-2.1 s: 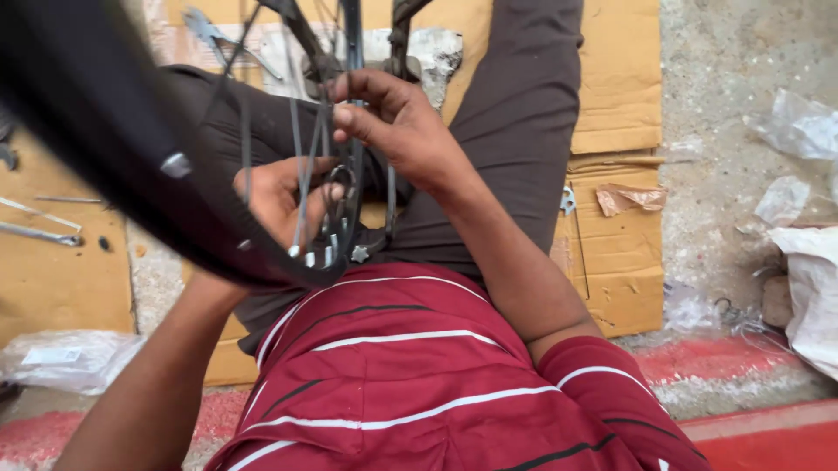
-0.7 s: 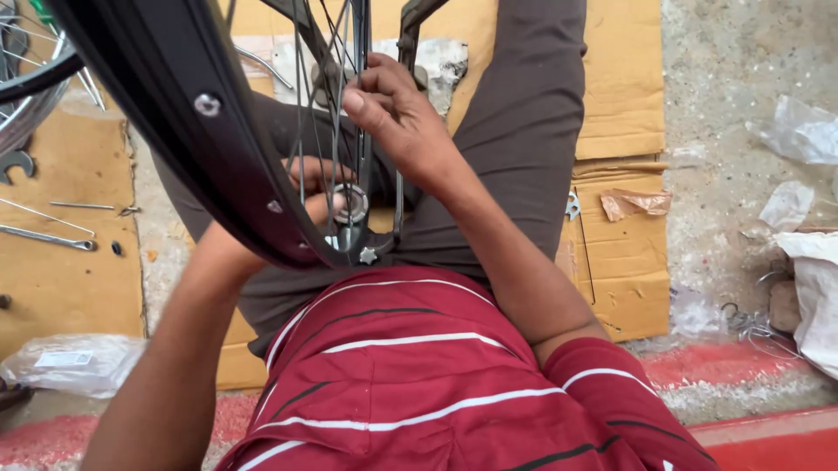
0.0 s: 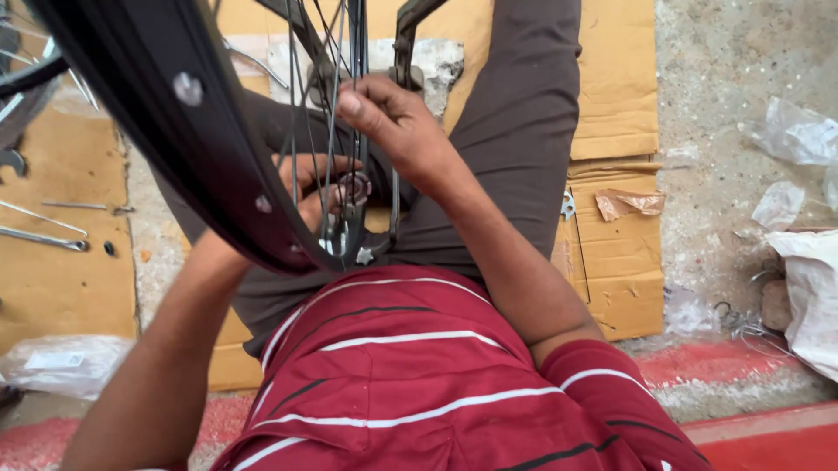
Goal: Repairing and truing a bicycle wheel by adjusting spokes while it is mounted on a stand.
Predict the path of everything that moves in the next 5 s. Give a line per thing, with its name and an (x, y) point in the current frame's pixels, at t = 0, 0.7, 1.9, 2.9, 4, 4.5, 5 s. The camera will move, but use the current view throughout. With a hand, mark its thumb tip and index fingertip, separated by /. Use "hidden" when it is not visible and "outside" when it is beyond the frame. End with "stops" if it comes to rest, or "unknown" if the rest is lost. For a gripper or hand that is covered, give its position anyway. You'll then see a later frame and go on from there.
black spoked bicycle wheel: (236, 79) outside outside outside (189, 16) outside outside
round silver spoke wrench: (352, 188) hidden hidden (354, 180) hidden (365, 195) (371, 192)
left hand: (346, 191)/(359, 172) (337, 216)/(375, 212) (375, 188)/(394, 180) (350, 195)/(373, 176) (330, 151)/(333, 135) (355, 184)/(371, 171) (373, 203)/(394, 169)
right hand: (352, 105)/(347, 117) (378, 109)/(360, 119) (368, 97)/(366, 97) (377, 102)/(377, 97) (352, 125)/(370, 81) (357, 125)/(369, 84) (381, 111)/(378, 97)

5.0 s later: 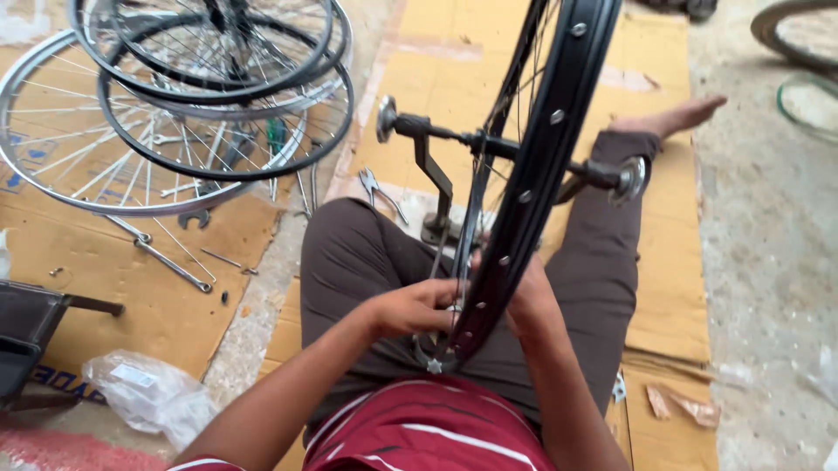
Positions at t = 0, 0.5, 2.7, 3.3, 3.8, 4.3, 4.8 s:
black spoked bicycle wheel: (513, 150) (527, 145) hidden (356, 234) (363, 233) stops
round silver spoke wrench: (457, 306) (463, 298) hidden (348, 268) hidden hidden hidden
right hand: (487, 250)/(485, 241) (494, 252)/(485, 242) (444, 281)/(463, 266) stops

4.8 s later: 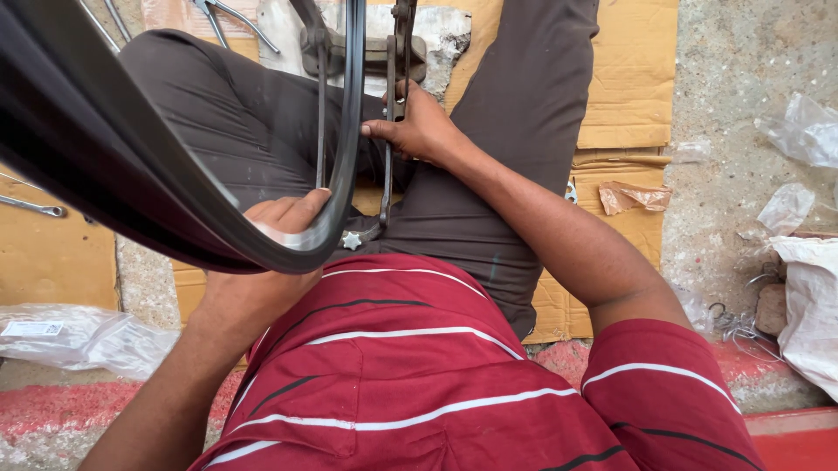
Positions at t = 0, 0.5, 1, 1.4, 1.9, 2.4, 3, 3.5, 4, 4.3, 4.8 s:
round silver spoke wrench: hidden hidden hidden hidden hidden (140, 318) hidden hidden (333, 148) (325, 161) (330, 167)
left hand: (327, 233)/(323, 192) (324, 232)/(324, 192) (319, 229)/(323, 193) (318, 234)/(320, 195) (322, 232)/(322, 191) (239, 270)/(208, 246) (311, 244)/(314, 224) (246, 189)/(242, 159) (320, 141)/(333, 121) (319, 164)/(335, 149) (324, 176)/(334, 152)
right hand: (364, 129)/(388, 99) (364, 128)/(389, 101) (363, 128)/(388, 99) (363, 129)/(388, 100) (364, 131)/(388, 103) (363, 132)/(389, 101) (366, 126)/(390, 94) (361, 121)/(388, 87) (357, 180)/(345, 151) (360, 182)/(351, 145) (361, 184)/(352, 147)

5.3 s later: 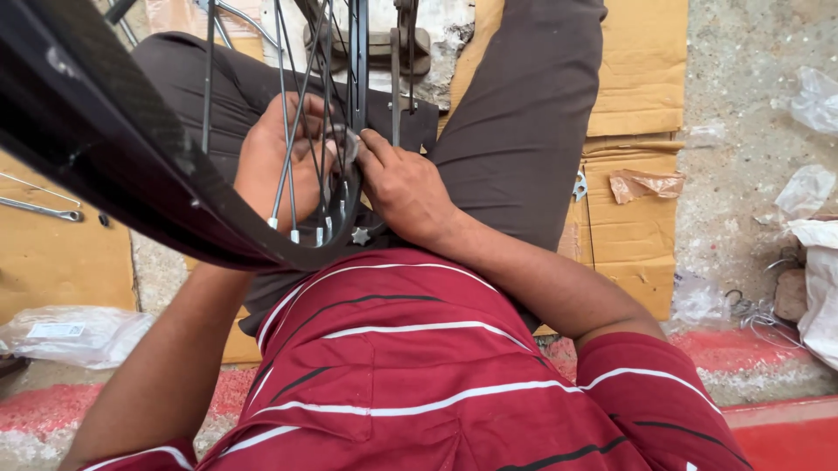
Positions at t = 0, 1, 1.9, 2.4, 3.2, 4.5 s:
black spoked bicycle wheel: (196, 85) (214, 35) outside outside outside (256, 67)
round silver spoke wrench: (340, 147) (341, 186) hidden hidden (363, 177) (365, 233)
left hand: (337, 147)/(331, 119) (356, 183)/(352, 152) (348, 156)/(343, 148) (340, 135)/(351, 112) (354, 184)/(377, 174) (345, 235)/(383, 200)
right hand: (365, 177)/(356, 141) (367, 203)/(361, 181) (351, 75)/(350, 78) (354, 73)/(362, 68) (373, 81)/(368, 69) (364, 43)/(367, 70)

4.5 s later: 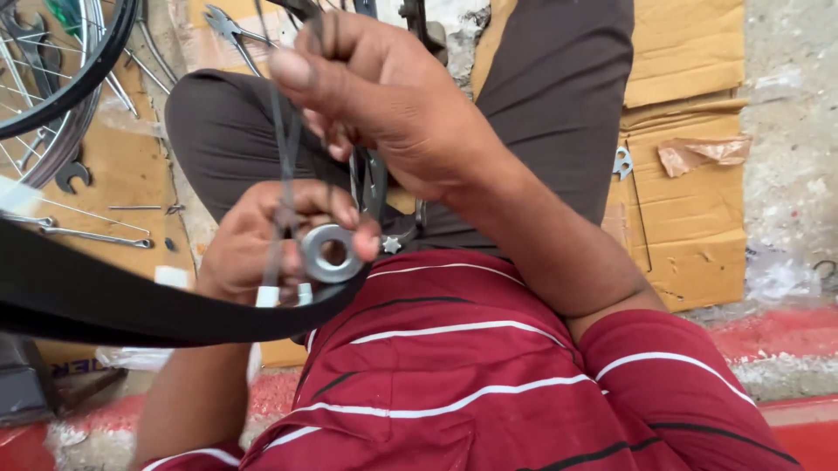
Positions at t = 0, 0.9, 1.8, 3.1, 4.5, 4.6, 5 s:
black spoked bicycle wheel: (183, 111) (152, 114) outside (165, 127) outside outside outside
round silver spoke wrench: (331, 253) hidden (339, 183) hidden hidden hidden hidden
left hand: (307, 258)/(350, 216) (280, 137)/(280, 120) (352, 184)/(328, 177) (278, 146)/(275, 128) (386, 199)/(383, 175) (392, 191)/(376, 169) (289, 98)/(285, 84)
right hand: (283, 70)/(306, 91) (296, 106)/(299, 75) (307, 98)/(322, 102) (305, 130)/(300, 91) (368, 85)/(363, 61) (368, 93)/(363, 69) (373, 104)/(367, 105)

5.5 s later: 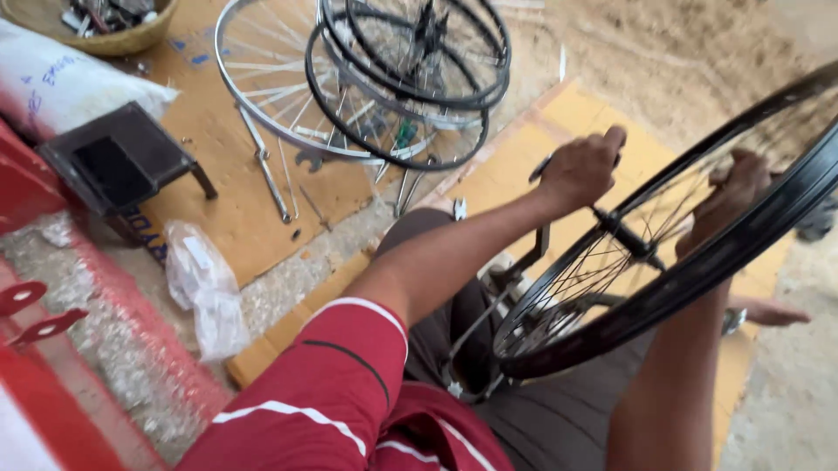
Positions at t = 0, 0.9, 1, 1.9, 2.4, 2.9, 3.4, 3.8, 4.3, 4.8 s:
black spoked bicycle wheel: (648, 242) (532, 258) (517, 249) (501, 258) (542, 262) (549, 258) (543, 262) stops
left hand: (606, 167)/(615, 147) (510, 204)/(520, 213) (504, 245)/(510, 250) (493, 313)/(488, 312) (490, 355)/(511, 339) (491, 352)/(509, 340) (491, 352)/(509, 339) (482, 341)/(486, 335) (500, 356)/(511, 346) (481, 333)/(490, 330)
right hand: (766, 164)/(735, 158) (520, 330)/(522, 325) (523, 327)/(525, 324) (520, 324)/(523, 325) (523, 322)/(525, 324) (523, 321)/(524, 324) (522, 321)/(524, 324) (524, 322)/(526, 323) stops

